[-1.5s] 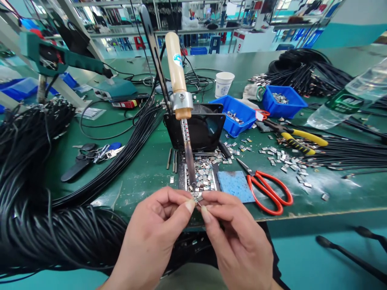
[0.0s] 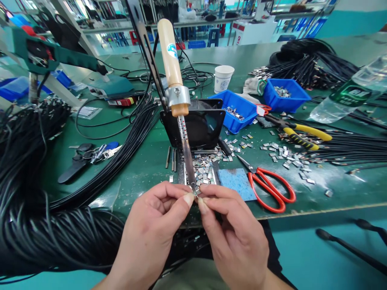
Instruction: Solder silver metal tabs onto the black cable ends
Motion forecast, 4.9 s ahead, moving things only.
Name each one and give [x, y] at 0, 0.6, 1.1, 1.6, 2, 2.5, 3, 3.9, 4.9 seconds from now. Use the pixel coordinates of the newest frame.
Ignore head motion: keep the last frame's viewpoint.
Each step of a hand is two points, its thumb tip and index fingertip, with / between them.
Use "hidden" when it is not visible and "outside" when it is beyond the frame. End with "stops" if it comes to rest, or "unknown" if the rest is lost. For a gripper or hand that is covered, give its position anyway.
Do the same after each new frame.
black cable with silver connector: [196, 193] [196, 194] [196, 195] [196, 195] [204, 212] [205, 255] outside [99, 160] hidden
left hand: [193, 191]/[192, 200] [192, 192]/[191, 201] [193, 192]/[190, 203] [194, 192]/[192, 202] [200, 213]/[198, 223] [206, 263]/[201, 271] outside [114, 172]/[113, 159] [53, 179]/[73, 176]
right hand: [206, 207]/[199, 206] [206, 208]/[200, 205] [207, 208]/[201, 208] [207, 209]/[201, 208] [212, 212]/[212, 216] [212, 234]/[215, 245] [213, 275]/outside [309, 173]/[310, 175] [292, 177]/[292, 177]

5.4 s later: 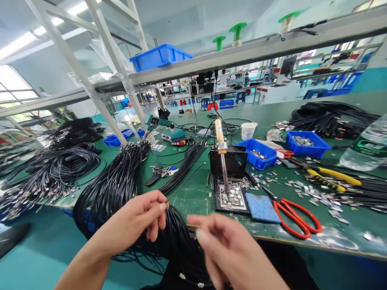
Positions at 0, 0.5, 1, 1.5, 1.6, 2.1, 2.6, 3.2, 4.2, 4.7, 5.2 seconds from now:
black cable with silver connector: [166, 205] [168, 170] [224, 245] [238, 260] [240, 261] [240, 255] [238, 254] [238, 260] [237, 252] [239, 256] [242, 268]
red-handled scissors: [291, 214] [291, 214] [291, 214] [291, 214] [291, 214] [291, 214] [291, 214] [291, 214] [299, 213] [294, 278] [287, 285]
thin solder wire: hidden hidden hidden hidden hidden hidden [261, 283] [253, 288] hidden hidden outside
left hand: [170, 202]/[169, 212] [164, 187]/[174, 188] [223, 249]/[228, 274] [237, 258]/[239, 289] [240, 260]/[239, 288] [237, 257]/[242, 271] [234, 257]/[241, 271] [233, 257]/[237, 277] [228, 243]/[232, 265] [225, 243]/[231, 263] [227, 250]/[233, 275]
right hand: [203, 227]/[209, 246] [155, 257]/[169, 260] unknown

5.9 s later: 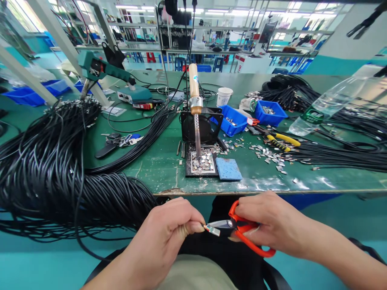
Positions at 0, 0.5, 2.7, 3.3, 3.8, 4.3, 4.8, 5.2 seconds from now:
black cable with silver connector: [211, 230] [211, 227] [203, 177] [202, 173] [202, 172] [202, 169] [201, 166] [201, 165]
red-handled scissors: [243, 228] [243, 222] [260, 168] stops
thin solder wire: [254, 230] hidden [212, 178] [204, 177] [205, 175] [204, 172] [203, 168] [203, 167]
left hand: [199, 217]/[205, 237] [199, 217]/[205, 235] [202, 177]/[199, 183] [203, 171]/[199, 179] [203, 167]/[198, 177] [201, 166]/[197, 175] [201, 163]/[197, 171] [201, 162]/[197, 170]
right hand: [230, 232]/[248, 231] [235, 219]/[251, 225] [220, 184]/[218, 179] [210, 183]/[207, 180] [210, 182]/[207, 179] [208, 179]/[206, 176] [208, 176]/[205, 172] [208, 175]/[205, 171]

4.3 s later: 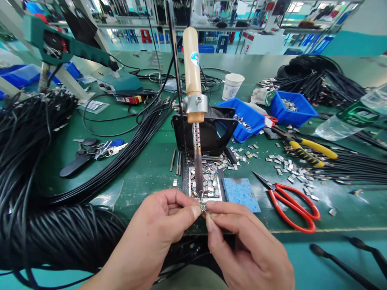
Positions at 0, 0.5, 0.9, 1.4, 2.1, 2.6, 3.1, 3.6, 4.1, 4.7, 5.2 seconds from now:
thin solder wire: [206, 213] [205, 208] [205, 206] [205, 205] [205, 205] [205, 205] [206, 205] [206, 206] [206, 207] hidden hidden
left hand: [202, 203]/[196, 216] [202, 198]/[196, 211] [201, 197]/[195, 210] [205, 196]/[195, 209] [203, 196]/[194, 209] [202, 196]/[194, 209] [204, 196]/[195, 210] [203, 196]/[193, 209] [201, 196]/[192, 211] [205, 211]/[199, 221] [203, 209]/[201, 212]
right hand: [213, 224]/[210, 226] [213, 219]/[208, 221] [212, 218]/[208, 217] [212, 216]/[208, 217] [212, 214]/[206, 216] [213, 219]/[209, 220] [213, 218]/[209, 220] [214, 218]/[210, 223] [214, 216]/[209, 222] [215, 211]/[213, 217] [208, 206]/[211, 216]

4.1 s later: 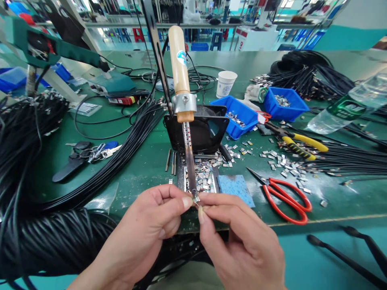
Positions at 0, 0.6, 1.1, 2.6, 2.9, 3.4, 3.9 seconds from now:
black cable with silver connector: [196, 199] [200, 211] [196, 208] [195, 198] stops
left hand: [194, 194]/[186, 209] [198, 209]/[193, 219] [196, 208]/[195, 211] [193, 196]/[194, 208] stops
right hand: [207, 213]/[201, 220] [208, 209]/[207, 215] [201, 204]/[204, 214] [197, 193]/[204, 204] stops

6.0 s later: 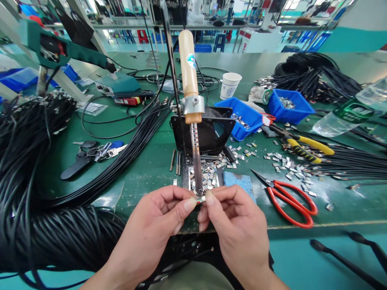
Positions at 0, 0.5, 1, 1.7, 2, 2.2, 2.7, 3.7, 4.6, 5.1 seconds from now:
black cable with silver connector: [201, 199] [201, 209] [205, 220] [207, 220] [205, 217] [206, 214] [203, 211] [202, 199] stops
left hand: [199, 196]/[199, 207] [200, 206]/[197, 217] [187, 222]/[205, 221] [188, 231]/[207, 234] [203, 222]/[206, 218] [208, 219]/[206, 234] [203, 209]/[203, 223] [204, 197]/[199, 211] stops
right hand: [206, 195]/[210, 205] [208, 205]/[213, 217] [214, 221]/[217, 232] [213, 218]/[216, 231] [213, 216]/[216, 226] [213, 217]/[216, 228] [209, 208]/[213, 220] [205, 193]/[209, 205] stops

